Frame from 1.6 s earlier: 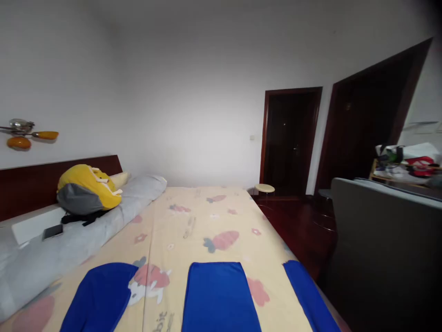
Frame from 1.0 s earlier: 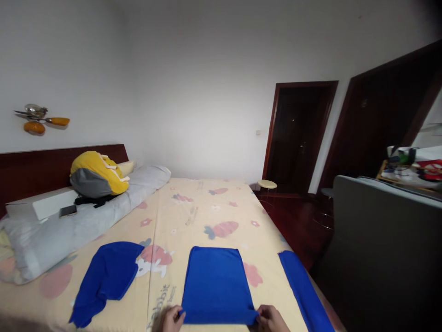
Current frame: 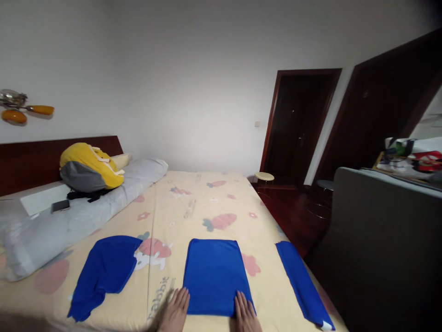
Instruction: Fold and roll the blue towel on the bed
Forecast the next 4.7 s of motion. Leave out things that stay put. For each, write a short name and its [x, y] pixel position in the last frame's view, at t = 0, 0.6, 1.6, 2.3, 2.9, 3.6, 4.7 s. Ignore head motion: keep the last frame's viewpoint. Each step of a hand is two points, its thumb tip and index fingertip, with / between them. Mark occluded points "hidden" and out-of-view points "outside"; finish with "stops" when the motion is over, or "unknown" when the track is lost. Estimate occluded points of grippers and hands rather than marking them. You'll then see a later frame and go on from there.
blue towel: [217, 278] [214, 278] [215, 291] [216, 289] [215, 288] [215, 295] [215, 292]
right hand: [240, 315]/[229, 295] [253, 325]/[239, 307] [256, 317]/[250, 312] outside/[219, 311] [249, 322]/[242, 303] [252, 312]/[250, 307] [251, 321]/[244, 306]

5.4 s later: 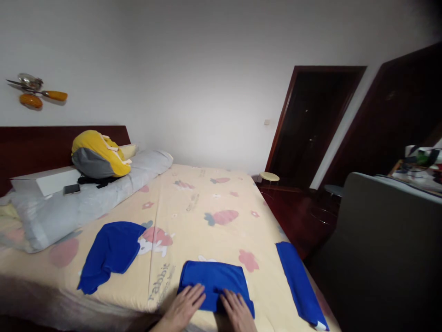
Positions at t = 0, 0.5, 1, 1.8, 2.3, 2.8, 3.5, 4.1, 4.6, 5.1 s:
blue towel: [215, 286] [214, 286] [215, 285] [215, 289] [214, 290] [213, 296] [213, 289] [213, 287] [217, 273] [237, 274]
left hand: [187, 307]/[204, 293] [179, 307]/[195, 287] [179, 288]/[184, 284] [185, 308]/[201, 284] [175, 295]/[190, 284] unknown
right hand: [234, 309]/[220, 293] [241, 315]/[232, 294] [249, 301]/[242, 291] [232, 314]/[224, 292] [247, 308]/[239, 291] [248, 301]/[242, 290] [222, 300]/[220, 278] [240, 299]/[233, 282] [232, 262]/[229, 260] [248, 252]/[248, 250]

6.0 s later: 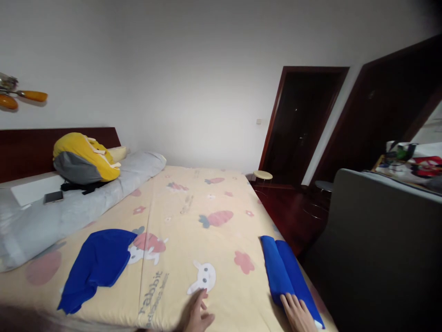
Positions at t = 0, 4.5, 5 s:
dark blue cloth: [99, 262] [213, 282] [201, 282]
left hand: [208, 319]/[206, 291] [156, 277]/[164, 275] [136, 257]/[138, 264]

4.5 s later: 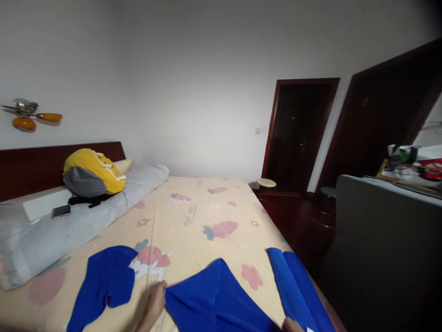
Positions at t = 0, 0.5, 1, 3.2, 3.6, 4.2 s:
dark blue cloth: [220, 300] [206, 300] [209, 287] [208, 292] [207, 288] [206, 281]
left hand: [160, 295]/[167, 293] [139, 273]/[141, 280] [155, 247]/[154, 240] [152, 280]/[152, 281] [156, 265]/[158, 265] [168, 258]/[166, 254]

